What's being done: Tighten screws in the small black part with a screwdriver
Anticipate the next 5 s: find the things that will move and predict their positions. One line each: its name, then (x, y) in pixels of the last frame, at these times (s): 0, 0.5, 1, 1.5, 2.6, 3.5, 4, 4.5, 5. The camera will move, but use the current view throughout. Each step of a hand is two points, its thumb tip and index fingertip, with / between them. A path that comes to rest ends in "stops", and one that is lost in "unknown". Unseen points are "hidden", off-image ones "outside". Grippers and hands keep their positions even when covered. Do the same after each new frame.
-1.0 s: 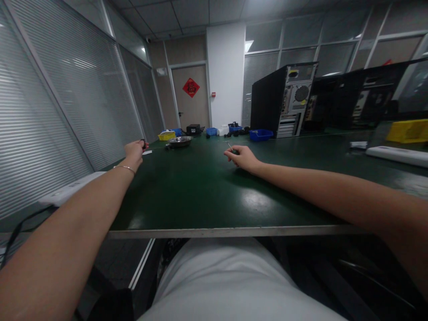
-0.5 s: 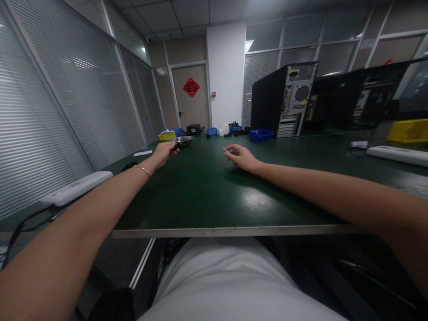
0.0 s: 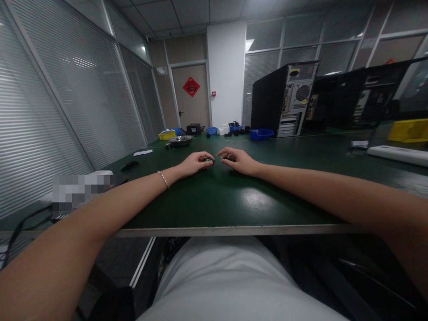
left hand: (214, 164)/(216, 160) (213, 163)/(215, 158) (211, 161)/(216, 158) (209, 161)/(215, 159) (208, 158)/(207, 155) (213, 160)/(214, 156) (212, 158)/(216, 155) (211, 160)/(216, 159) (211, 158)/(213, 158)

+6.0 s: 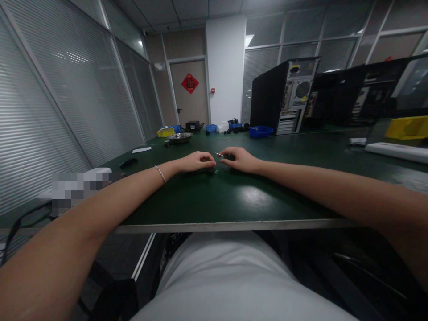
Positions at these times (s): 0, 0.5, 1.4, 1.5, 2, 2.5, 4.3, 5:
small black plastic part: (209, 163) (207, 165) (212, 161) (213, 162) (215, 160) (215, 160) (159, 136) (211, 156)
left hand: (215, 166)/(216, 166) (210, 176)/(214, 168) (213, 171)/(218, 159) (214, 171)/(219, 159) (216, 169)/(217, 157) (216, 166)/(217, 156) (157, 132)/(161, 137) (215, 160)/(217, 157)
right hand: (222, 162)/(218, 158) (219, 173)/(218, 169) (220, 163)/(218, 157) (219, 163)/(218, 157) (219, 163)/(219, 158) (219, 163)/(219, 159) (221, 163)/(221, 161) (224, 160)/(219, 155)

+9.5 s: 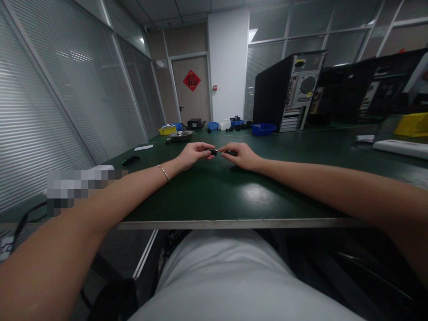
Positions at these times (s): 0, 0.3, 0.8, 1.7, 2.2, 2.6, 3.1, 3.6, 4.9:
small black-handled screwdriver: (228, 152) (228, 151) (229, 151) (227, 154) (222, 158) (224, 152) stops
small black plastic part: (213, 152) (212, 151) (207, 155) (206, 159) (204, 158) (213, 156) (214, 155) (215, 153) (198, 139)
left hand: (212, 154)/(215, 148) (211, 153)/(214, 147) (209, 154)/(212, 153) (215, 167)/(215, 161) (208, 167)/(214, 157) (214, 165)/(218, 154) (216, 164)/(217, 152) (216, 162)/(216, 151) (198, 137)/(200, 142)
right hand: (224, 156)/(218, 152) (223, 156)/(217, 151) (224, 155)/(218, 151) (222, 160)/(219, 154) (217, 167)/(217, 164) (218, 159)/(217, 153) (219, 157)/(218, 152) (219, 157)/(217, 152) (218, 160)/(213, 148)

